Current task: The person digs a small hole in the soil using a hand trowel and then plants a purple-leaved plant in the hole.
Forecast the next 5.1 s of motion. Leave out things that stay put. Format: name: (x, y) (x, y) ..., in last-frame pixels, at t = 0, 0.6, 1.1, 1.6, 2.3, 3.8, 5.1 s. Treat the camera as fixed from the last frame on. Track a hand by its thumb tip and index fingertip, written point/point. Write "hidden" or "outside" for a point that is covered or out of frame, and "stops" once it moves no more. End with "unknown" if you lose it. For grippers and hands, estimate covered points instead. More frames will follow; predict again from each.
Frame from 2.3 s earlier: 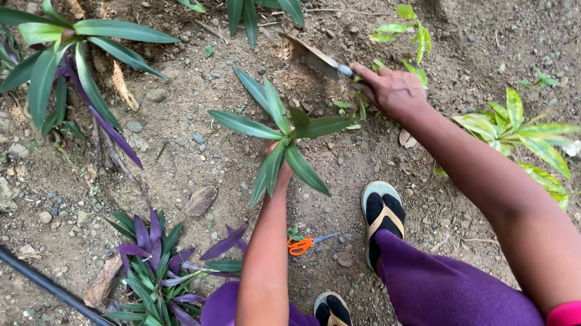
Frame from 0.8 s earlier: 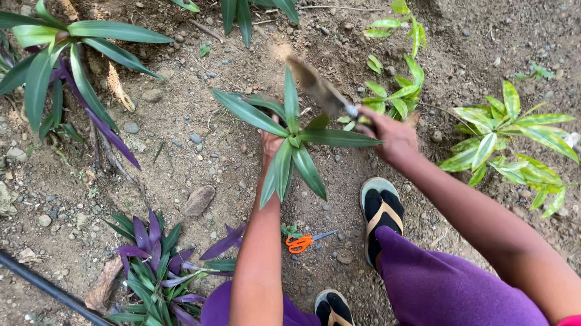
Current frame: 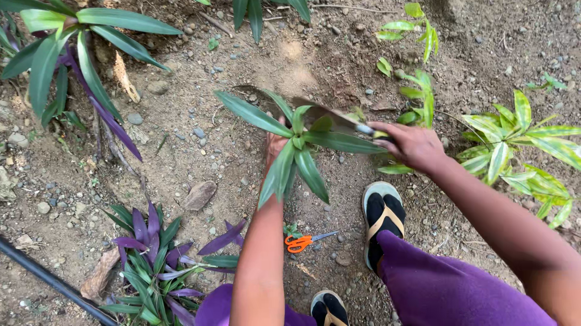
hand trowel with black and yellow handle: (354, 125) (369, 116) (361, 141) (395, 170) (356, 119) (389, 143) (406, 153)
green rosette plant with long leaves: (298, 140) (296, 141) (296, 141) (294, 148) (294, 151) (286, 141) (288, 150)
left hand: (304, 141)/(301, 131) (300, 141)/(296, 125) (294, 139)/(286, 119) (301, 142)/(299, 137) (306, 145)/(285, 122) (297, 138)/(282, 120) (306, 164)/(306, 155)
right hand: (379, 146)/(370, 124) (392, 149)/(392, 127) (371, 164)/(372, 141) (414, 199)/(415, 182) (378, 144)/(376, 123) (300, 132)/(305, 104) (407, 178)/(420, 165)

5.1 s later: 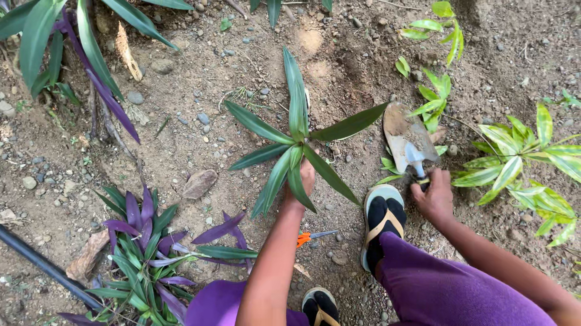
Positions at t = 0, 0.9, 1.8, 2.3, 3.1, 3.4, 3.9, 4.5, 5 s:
hand trowel with black and yellow handle: (414, 158) (422, 179) (403, 224) stops
orange-handled scissors: (307, 237) (307, 237) (307, 237) (327, 214) (343, 178) (331, 154) (350, 157) (340, 178) (375, 152)
left hand: (313, 159)/(314, 150) (333, 201)/(322, 162) (307, 245)/(315, 226) (326, 195)/(335, 190) (337, 189)/(329, 180) (333, 195)/(327, 179) (320, 189)/(319, 175) (307, 181)/(307, 176) (307, 181)/(307, 176)
right hand: (414, 183)/(429, 172) (422, 210)/(437, 202) (329, 244)/(331, 234) (341, 234)/(343, 225) (346, 194)/(349, 174) (331, 168)/(334, 149) (351, 173)/(351, 156) (351, 199)/(338, 183) (375, 176)/(368, 159)

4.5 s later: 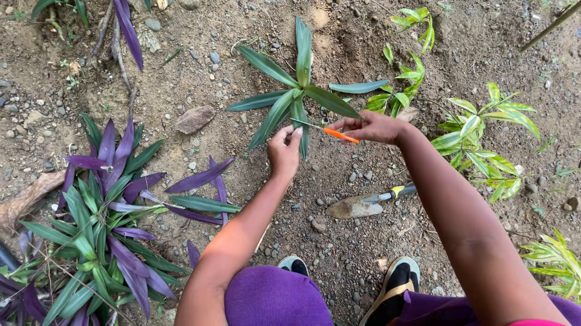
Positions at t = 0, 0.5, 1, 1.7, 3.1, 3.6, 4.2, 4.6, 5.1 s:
orange-handled scissors: (330, 131) (357, 118) (326, 89) (332, 131) (343, 187) stops
long cut green leaf: (359, 87) (359, 87) (359, 87) (359, 87) (343, 46) (304, 151) (207, 178) (191, 180) (191, 180)
short green leaf tip: hidden (292, 157) (290, 147) hidden (289, 144) (256, 147) (209, 152) (173, 156) (173, 156)
left hand: (300, 131)/(300, 129) (293, 147)/(292, 145) (290, 148)/(290, 145) (307, 142)/(301, 146) (296, 147)/(292, 148) (301, 153)/(300, 150) (225, 160)/(191, 142) (257, 117)/(247, 104) (314, 87)/(306, 73)
right hand: (344, 139)/(331, 130) (361, 127)/(354, 118) (337, 96)/(329, 87) (333, 142)/(344, 132) (335, 54)/(338, 52) (289, 170)/(295, 157) (353, 188)/(366, 182) (345, 180)/(354, 168) (314, 109)/(330, 72)

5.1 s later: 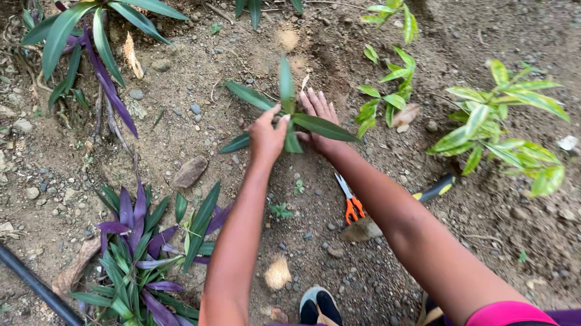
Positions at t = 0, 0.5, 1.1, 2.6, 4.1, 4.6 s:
hand trowel with black and yellow handle: (374, 226) (374, 226) (374, 226) (374, 226) (434, 228) (421, 214)
orange-handled scissors: (350, 200) (350, 200) (350, 200) (350, 200) (351, 211) (278, 236)
green rosette plant with long leaves: (287, 114) (298, 109) stops
left hand: (286, 119)/(277, 106) (222, 113)/(225, 108) (296, 138)/(279, 104) (282, 130)/(272, 110) (366, 219)/(353, 207) (299, 208)/(290, 203)
right hand: (299, 133)/(303, 96) (286, 116)/(286, 97) (289, 120)/(291, 100) (391, 227)/(380, 197) (468, 262)/(459, 231) (457, 242)/(444, 213)

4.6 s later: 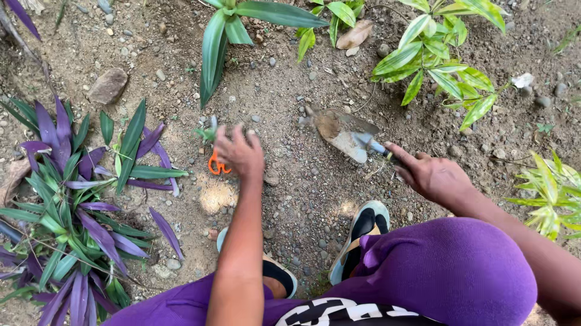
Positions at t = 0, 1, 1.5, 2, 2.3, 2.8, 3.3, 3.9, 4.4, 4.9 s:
hand trowel with black and yellow handle: (365, 141) (378, 147) (363, 153) (368, 150) (356, 153) (366, 130) (343, 132) (337, 144) (345, 148) (365, 158)
orange-handled scissors: (217, 154) (232, 137) stops
left hand: (250, 132)/(241, 126) (289, 126)/(285, 104) (290, 130)/(288, 107) (293, 144)/(292, 121) (290, 145)/(288, 124) (294, 117)/(294, 90) (296, 125)/(292, 93) (277, 104)/(280, 74) (287, 139)/(294, 111) (303, 154)/(304, 127)
right hand: (399, 173)/(392, 144) (409, 184)/(402, 155) (399, 187)/(390, 159) (404, 187)/(397, 160) (387, 187)/(381, 160) (409, 161)/(395, 132) (362, 161)/(364, 134) (350, 182)/(360, 158) (365, 198)/(371, 169) (386, 198)/(385, 180)

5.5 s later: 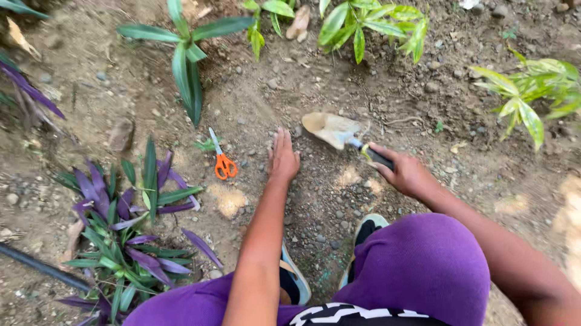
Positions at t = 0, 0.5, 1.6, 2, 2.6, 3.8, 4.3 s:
hand trowel with black and yellow handle: (349, 139) (352, 140) (371, 148) (363, 145) (352, 145) (342, 116) (324, 115)
left hand: (298, 155)/(285, 133) (301, 144)/(291, 119) (298, 155)/(299, 134) (300, 146)/(300, 126) (299, 153)/(297, 140) (289, 129)/(278, 109) (292, 125)/(275, 105)
right hand: (376, 167)/(370, 143) (374, 178)/(371, 155) (397, 191)/(400, 163) (384, 185)/(393, 162) (377, 183)/(381, 159) (380, 156)/(376, 124) (350, 139)/(348, 115)

